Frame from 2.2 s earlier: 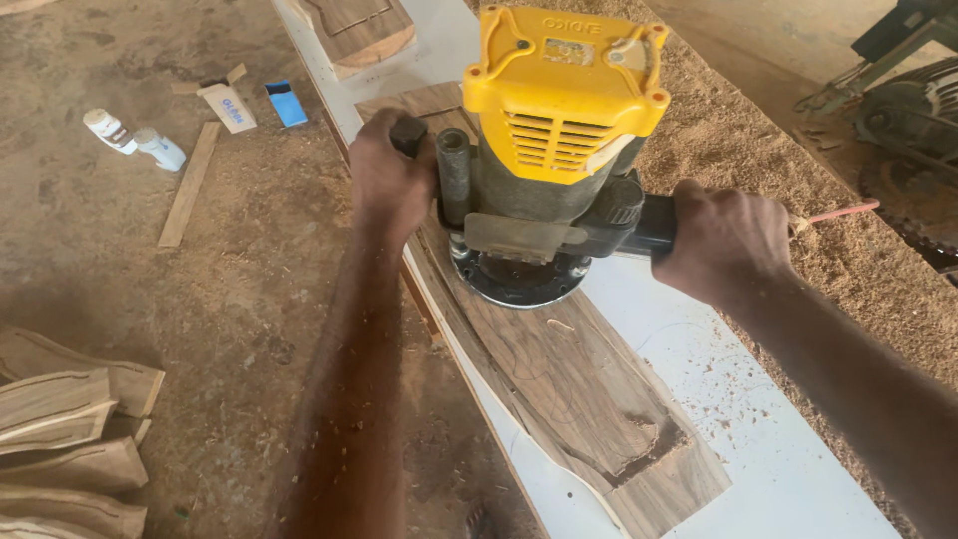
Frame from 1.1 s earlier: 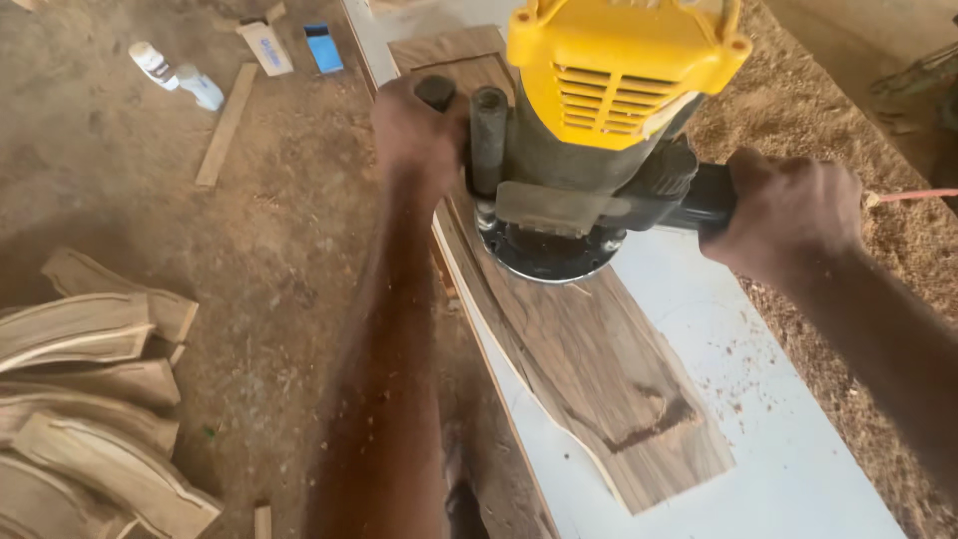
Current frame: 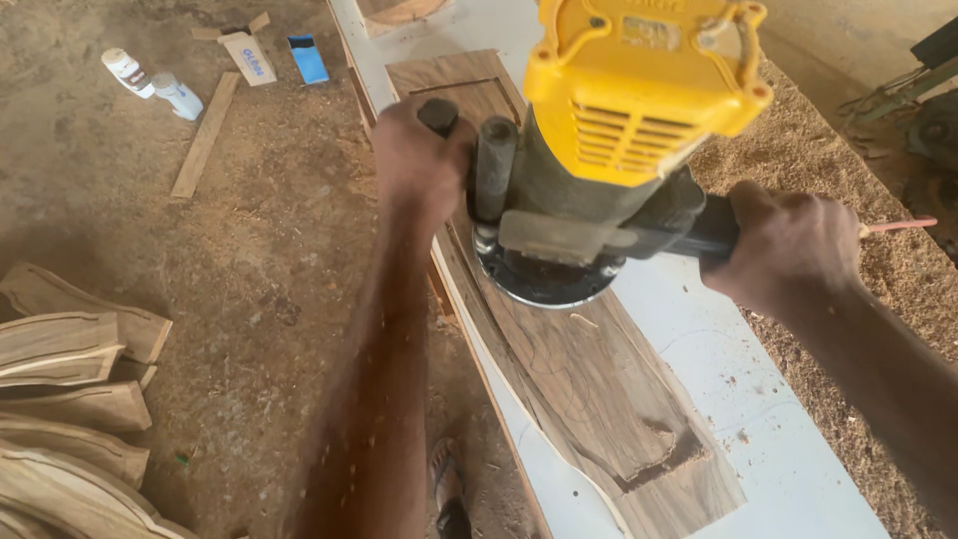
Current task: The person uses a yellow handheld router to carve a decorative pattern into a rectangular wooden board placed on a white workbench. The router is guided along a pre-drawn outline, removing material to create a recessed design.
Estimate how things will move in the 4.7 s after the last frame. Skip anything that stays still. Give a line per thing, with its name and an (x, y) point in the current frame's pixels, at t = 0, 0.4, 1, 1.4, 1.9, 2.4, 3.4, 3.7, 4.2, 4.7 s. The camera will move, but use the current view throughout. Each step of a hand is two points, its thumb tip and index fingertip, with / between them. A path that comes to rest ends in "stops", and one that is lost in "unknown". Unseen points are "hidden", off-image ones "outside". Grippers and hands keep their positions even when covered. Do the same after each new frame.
yellow and black handheld router: (596, 168) (600, 158) (591, 133) (571, 113) (578, 111) (596, 113) (598, 117) (606, 129) (572, 120) (578, 104)
left hand: (462, 121)/(458, 130) (468, 104)/(460, 109) (462, 72)/(460, 93) (435, 62)/(434, 69) (435, 76)/(439, 84) (445, 69)/(445, 80) (451, 62)/(448, 77) (450, 70)/(444, 77) (438, 69)/(436, 85) (437, 55)/(427, 73)
right hand: (721, 240)/(740, 228) (725, 233)/(736, 225) (717, 211)/(729, 211) (696, 197)/(709, 185) (704, 187)/(716, 177) (715, 188)/(732, 193) (716, 186)/(733, 186) (720, 203)/(737, 202) (694, 202)/(710, 200) (716, 176)/(736, 194)

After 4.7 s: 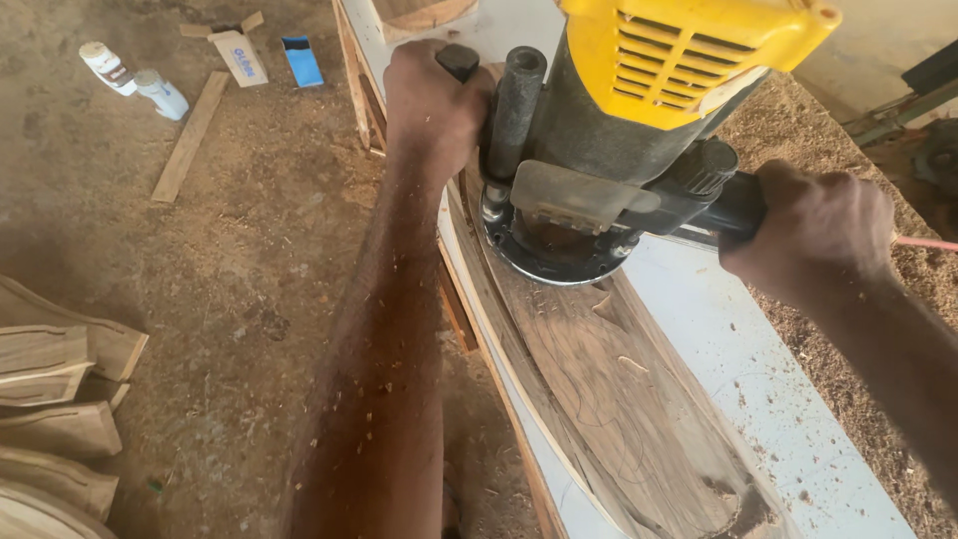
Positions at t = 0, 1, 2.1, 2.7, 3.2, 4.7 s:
yellow and black handheld router: (621, 123) (595, 131) (598, 120) (583, 116) (584, 121) (608, 151)
left hand: (481, 67)/(467, 85) (455, 83)/(443, 94) (448, 78)/(440, 85) (436, 75)/(430, 98) (439, 73)/(430, 99) (469, 83)/(460, 105)
right hand: (753, 198)/(773, 218) (739, 213)/(748, 202) (743, 196)/(749, 185) (731, 194)/(735, 184) (730, 213)/(733, 194) (745, 237)/(767, 239)

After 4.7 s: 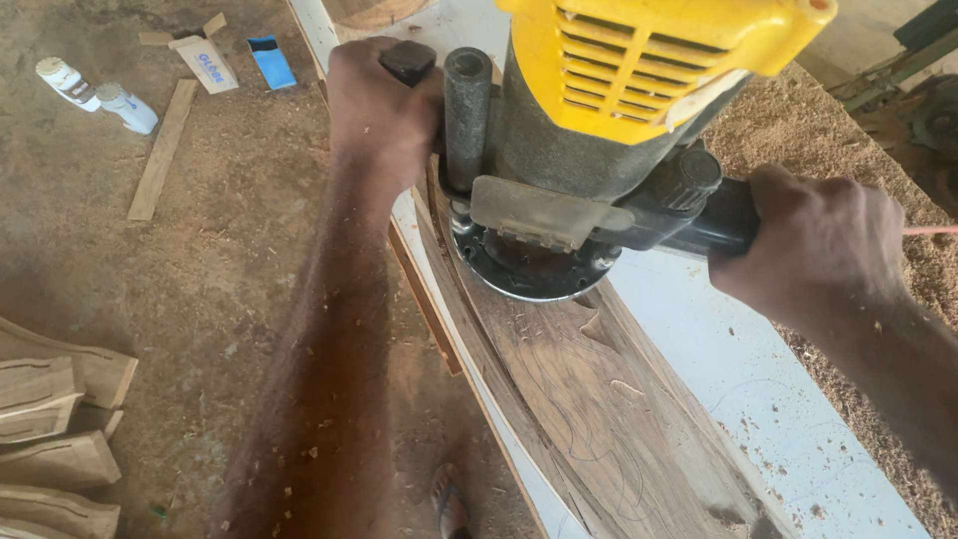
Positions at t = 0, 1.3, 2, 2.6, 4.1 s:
yellow and black handheld router: (587, 138) (566, 125) (559, 125) (547, 128) (631, 156)
left hand: (431, 76)/(423, 101) (428, 53)/(410, 97) (423, 63)/(409, 92) (420, 68)/(403, 103) (459, 116)/(455, 124)
right hand: (738, 217)/(761, 218) (729, 201)/(747, 193) (727, 205)/(740, 189) (716, 203)/(729, 186) (758, 218)/(773, 214)

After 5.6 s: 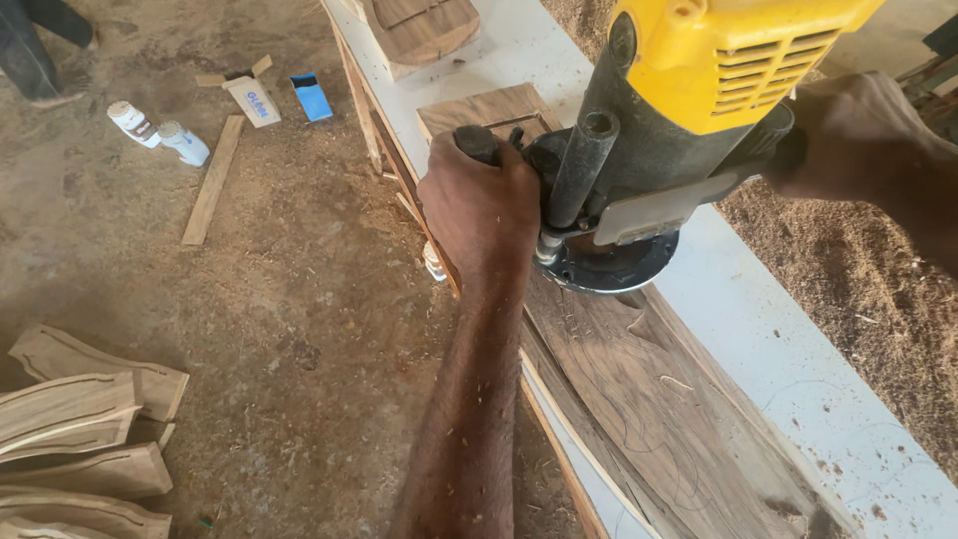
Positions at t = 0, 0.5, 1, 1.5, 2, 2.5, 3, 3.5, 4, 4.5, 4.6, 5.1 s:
yellow and black handheld router: (677, 130) (670, 154) (653, 160) (642, 164) (658, 172) (681, 150) (664, 123) (670, 138) (692, 169) (746, 189) (758, 194) (702, 147)
left hand: (501, 148)/(485, 155) (491, 150)/(477, 157) (486, 152)/(476, 156) (477, 143)/(467, 149) (491, 159)/(486, 163) (505, 130)/(499, 135) (497, 114)/(496, 116) (503, 117)/(499, 121) (515, 143)/(507, 137) (549, 169)/(546, 173) (559, 170)/(553, 174) (535, 126)/(532, 132)
right hand: (775, 143)/(798, 141) (790, 160)/(806, 168) (778, 190)/(786, 182) (770, 221)/(777, 203) (791, 221)/(799, 216) (804, 217)/(819, 203) (790, 201)/(797, 179) (807, 204)/(816, 189) (823, 236)/(839, 225) (842, 259)/(866, 253) (842, 260)/(864, 254) (820, 233)/(837, 219)

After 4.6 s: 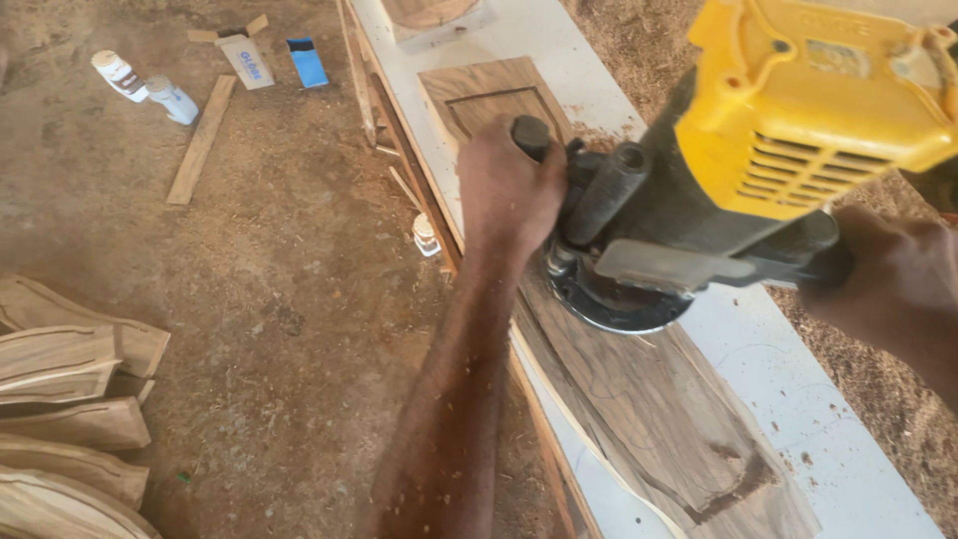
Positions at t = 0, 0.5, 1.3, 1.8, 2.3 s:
yellow and black handheld router: (733, 189) (686, 140) (671, 101) (660, 88) (652, 81)
left hand: (550, 151)/(544, 155) (531, 107)/(527, 113) (516, 72)/(509, 76) (505, 64)/(496, 57) (497, 58)/(494, 57)
right hand: (804, 256)/(824, 251) (787, 230)/(803, 218) (782, 189)/(793, 181) (766, 172)/(779, 165) (758, 169)/(773, 156)

